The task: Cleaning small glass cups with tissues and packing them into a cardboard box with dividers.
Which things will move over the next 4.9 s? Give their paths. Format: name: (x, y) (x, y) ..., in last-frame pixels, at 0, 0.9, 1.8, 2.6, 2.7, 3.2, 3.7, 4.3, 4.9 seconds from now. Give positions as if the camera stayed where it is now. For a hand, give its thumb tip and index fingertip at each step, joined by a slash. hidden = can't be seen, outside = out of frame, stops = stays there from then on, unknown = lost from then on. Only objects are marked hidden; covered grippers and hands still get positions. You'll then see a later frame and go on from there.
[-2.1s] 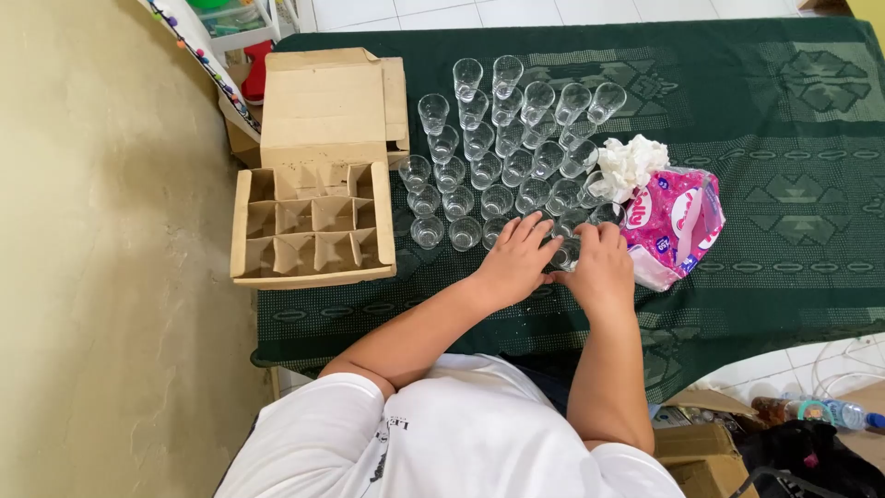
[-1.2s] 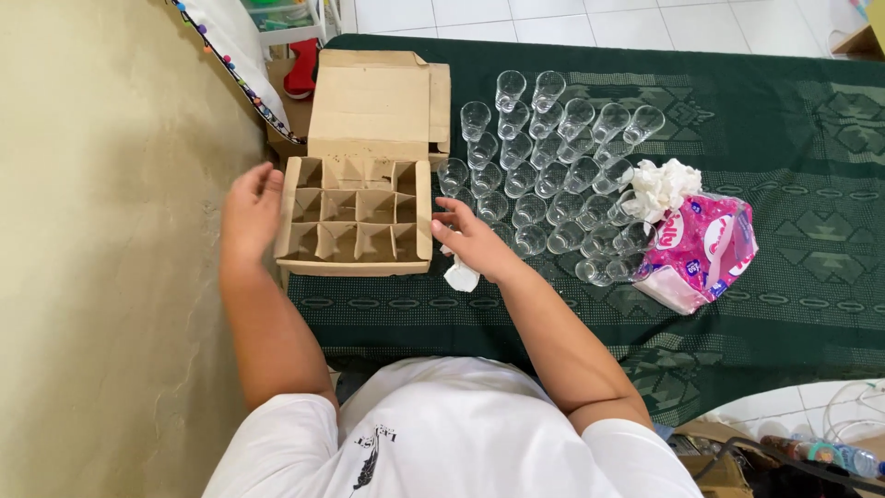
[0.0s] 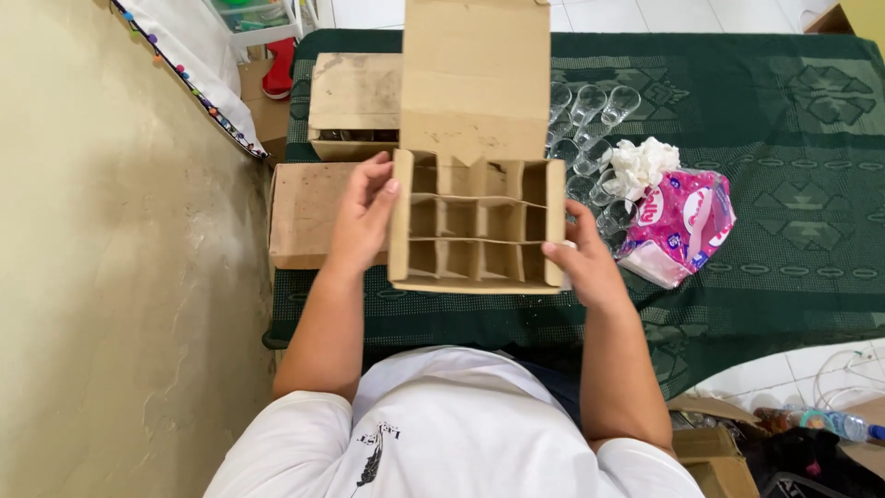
empty tan cardboard box with dividers: (477, 214) (526, 273) (531, 308) (540, 238) (538, 231) (554, 226) (536, 212) (524, 209) (526, 210)
small crumpled white tissue: (567, 266) (600, 321) (610, 328) (627, 259) (630, 260) (535, 159) (557, 144) (545, 219) (510, 255)
left hand: (397, 183)/(395, 165) (465, 240)/(464, 197) (478, 296)/(468, 241) (482, 233)/(464, 203) (479, 228)/(464, 198) (511, 245)/(481, 196) (488, 238)/(459, 193) (467, 227)/(440, 182) (471, 225)/(444, 181)
right hand: (543, 246)/(557, 201) (584, 304)/(597, 266) (588, 328)/(598, 286) (608, 261)/(611, 224) (611, 255)/(621, 219) (523, 197)/(528, 164) (535, 192)/(538, 154) (562, 248)/(556, 230) (532, 282)/(504, 279)

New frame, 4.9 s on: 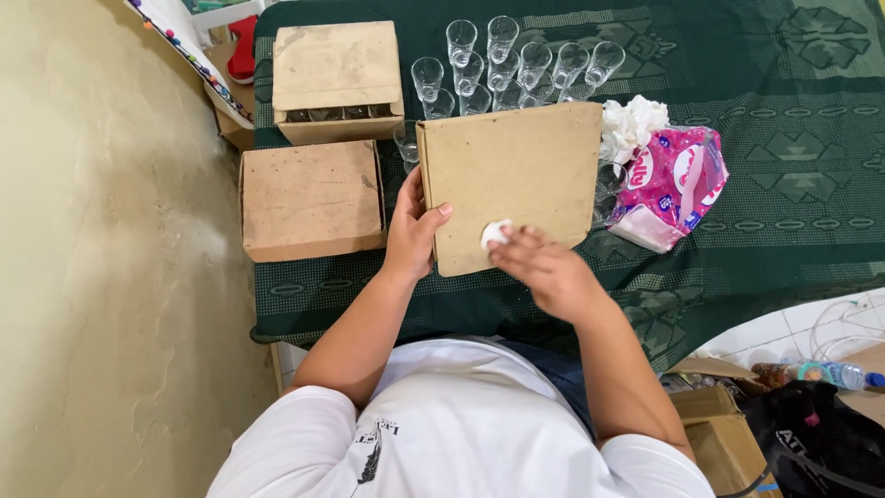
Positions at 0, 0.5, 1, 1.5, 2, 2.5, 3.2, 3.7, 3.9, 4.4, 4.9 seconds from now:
empty tan cardboard box with dividers: (509, 187) (527, 204) (489, 178) (400, 172) (311, 188) (301, 191) (304, 197) (329, 172) (369, 142) (513, 90) (751, 115)
closed reddish-brown cardboard box: (314, 201) (314, 201) (314, 201) (314, 201) hidden hidden hidden hidden hidden hidden (629, 120)
small crumpled white tissue: (495, 235) (484, 156) (501, 259) (497, 228) (404, 228) (388, 237) (385, 263) (419, 249) (454, 230) (573, 200) (768, 229)
left hand: (452, 206)/(423, 162) (466, 215)/(442, 174) (419, 187)/(405, 159) (301, 178)/(317, 156) (225, 206)/(234, 191) (204, 203)/(228, 189) (217, 209)/(251, 194) (231, 195)/(267, 182) (264, 164)/(302, 154) (410, 112)/(438, 97) (682, 91)/(649, 73)
right hand: (520, 261)/(490, 261) (494, 206)/(469, 183) (527, 280)/(500, 278) (487, 227)/(497, 176) (389, 231)/(393, 184) (395, 211)/(387, 186) (396, 209)/(389, 202) (438, 189)/(411, 219) (487, 166)/(457, 204) (645, 147)/(592, 145) (881, 189)/(817, 164)

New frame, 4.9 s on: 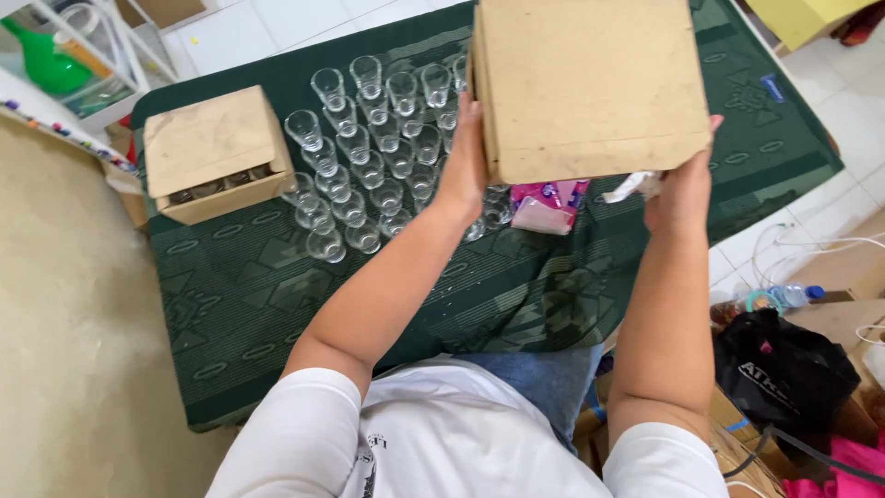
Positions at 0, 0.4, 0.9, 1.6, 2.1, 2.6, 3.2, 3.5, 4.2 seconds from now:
empty tan cardboard box with dividers: (588, 89) (702, 107) (728, 138) (696, 161) (708, 156) (672, 145) stops
closed reddish-brown cardboard box: (480, 125) (600, 120) (635, 146) (619, 167) (639, 175) (598, 189) stops
small crumpled white tissue: (633, 187) (738, 197) (770, 211) (736, 220) (809, 213) (575, 159) (330, 234) hidden hidden
left hand: (479, 99)/(466, 84) (607, 114)/(584, 105) (650, 136)/(622, 133) (625, 155)/(601, 154) (653, 142)/(617, 123) (577, 167)/(586, 158) (348, 239)/(338, 238) (218, 216)/(211, 207) (177, 209)/(151, 206)
right hand: (701, 128)/(654, 117) (818, 144)/(764, 133) (849, 159)/(804, 153) (817, 170)/(772, 169) (875, 209)/(841, 196) (605, 163)/(576, 133) (328, 230)/(317, 221) (268, 198)/(255, 193) (274, 185)/(277, 177)

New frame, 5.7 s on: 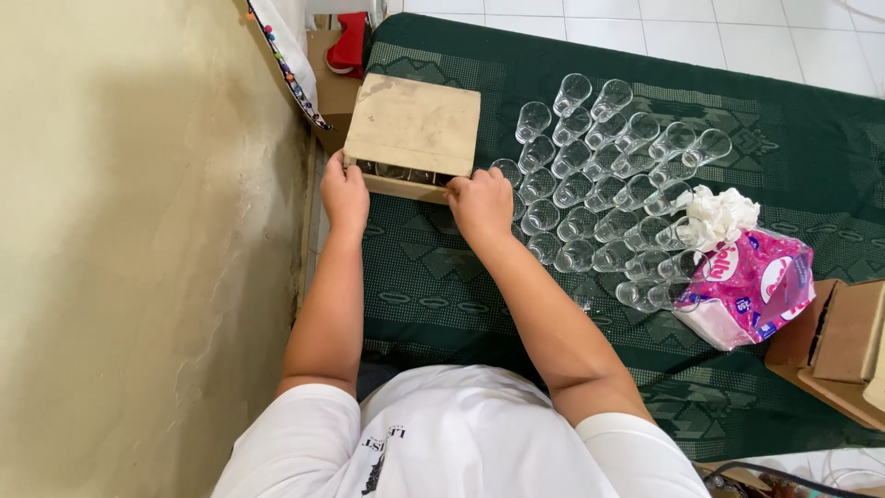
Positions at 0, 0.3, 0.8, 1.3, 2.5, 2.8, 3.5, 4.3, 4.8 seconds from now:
stained cardboard box of glasses: (412, 136) (410, 161) (412, 192) (412, 204) (412, 209) (414, 207) (421, 208) (413, 208) (404, 206)
left hand: (353, 170)/(346, 149) (353, 207)/(344, 181) (352, 240)/(341, 216) (354, 255)/(339, 229) (386, 135)/(375, 98) (405, 122)/(398, 93) (423, 126)/(417, 126) (440, 122)/(441, 125) (439, 195)/(445, 191)
right hand: (451, 193)/(452, 190) (448, 221)/(450, 221) (449, 258)/(454, 259) (452, 275)/(456, 270) (478, 166)/(465, 134) (477, 160)/(456, 120) (459, 157)/(461, 158) (450, 152)/(445, 140) (480, 208)/(455, 178)

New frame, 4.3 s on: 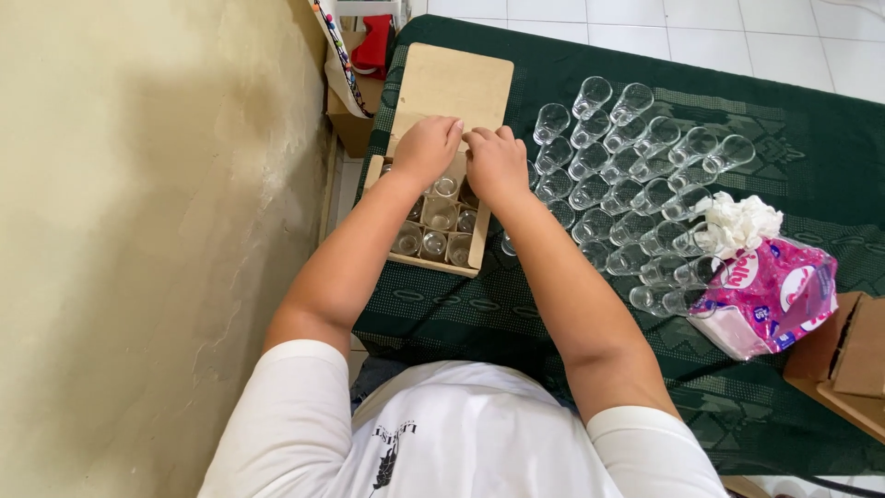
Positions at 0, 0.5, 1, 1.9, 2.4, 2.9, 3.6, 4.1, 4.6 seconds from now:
small crumpled white tissue: hidden (483, 197) (483, 212) (487, 206) (478, 210) (474, 212) (476, 213) (470, 213) (495, 214)
small clear glass cup: (459, 249) (459, 249) (459, 249) (459, 249) (459, 249) (460, 247) (462, 243) (464, 245) (500, 243)
left hand: (461, 123)/(461, 126) (457, 194)/(464, 191) (456, 232)/(457, 225) (469, 226)/(458, 208) (463, 228)/(457, 213) (455, 232)/(451, 232) (457, 231)/(450, 232) (457, 218)/(453, 220) (480, 211)/(478, 208)
right hand: (470, 154)/(465, 141) (497, 209)/(474, 178) (485, 229)/(496, 206) (490, 219)/(495, 201) (481, 222)/(477, 200) (485, 228)/(480, 206) (489, 229)/(486, 208) (486, 231)/(480, 216) (500, 245)/(505, 218)

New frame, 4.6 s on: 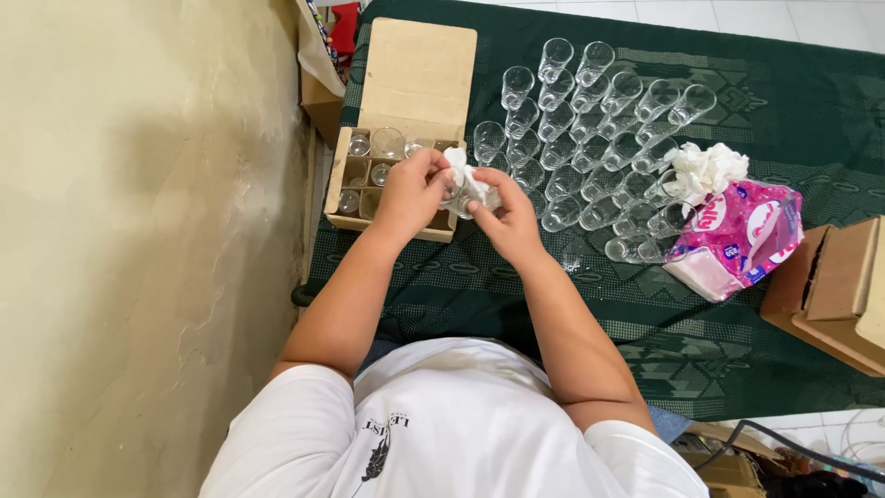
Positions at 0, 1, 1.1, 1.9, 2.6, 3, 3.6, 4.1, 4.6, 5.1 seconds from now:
small crumpled white tissue: (463, 174) (570, 164) (568, 166) (572, 167) (594, 176) (578, 171) (590, 178) (579, 195) (579, 190) (568, 206)
small clear glass cup: (467, 198) (549, 194) (550, 195) (548, 195) (571, 197) (555, 196) (565, 195) (559, 205) (552, 206) (544, 201)
left hand: (448, 171)/(446, 169) (566, 204)/(546, 179) (566, 205)/(548, 181) (554, 205)/(546, 171) (577, 223)/(563, 179) (566, 211)/(553, 176) (568, 213)/(558, 177) (572, 225)/(567, 187) (544, 188)/(560, 175) (553, 193)/(553, 167)
right hand: (471, 205)/(472, 176) (572, 211)/(579, 177) (575, 207)/(580, 174) (565, 220)/(582, 177) (595, 216)/(610, 173) (580, 225)/(591, 176) (588, 228)/(600, 179) (615, 231)/(584, 178) (592, 210)/(579, 184) (581, 210)/(568, 195)

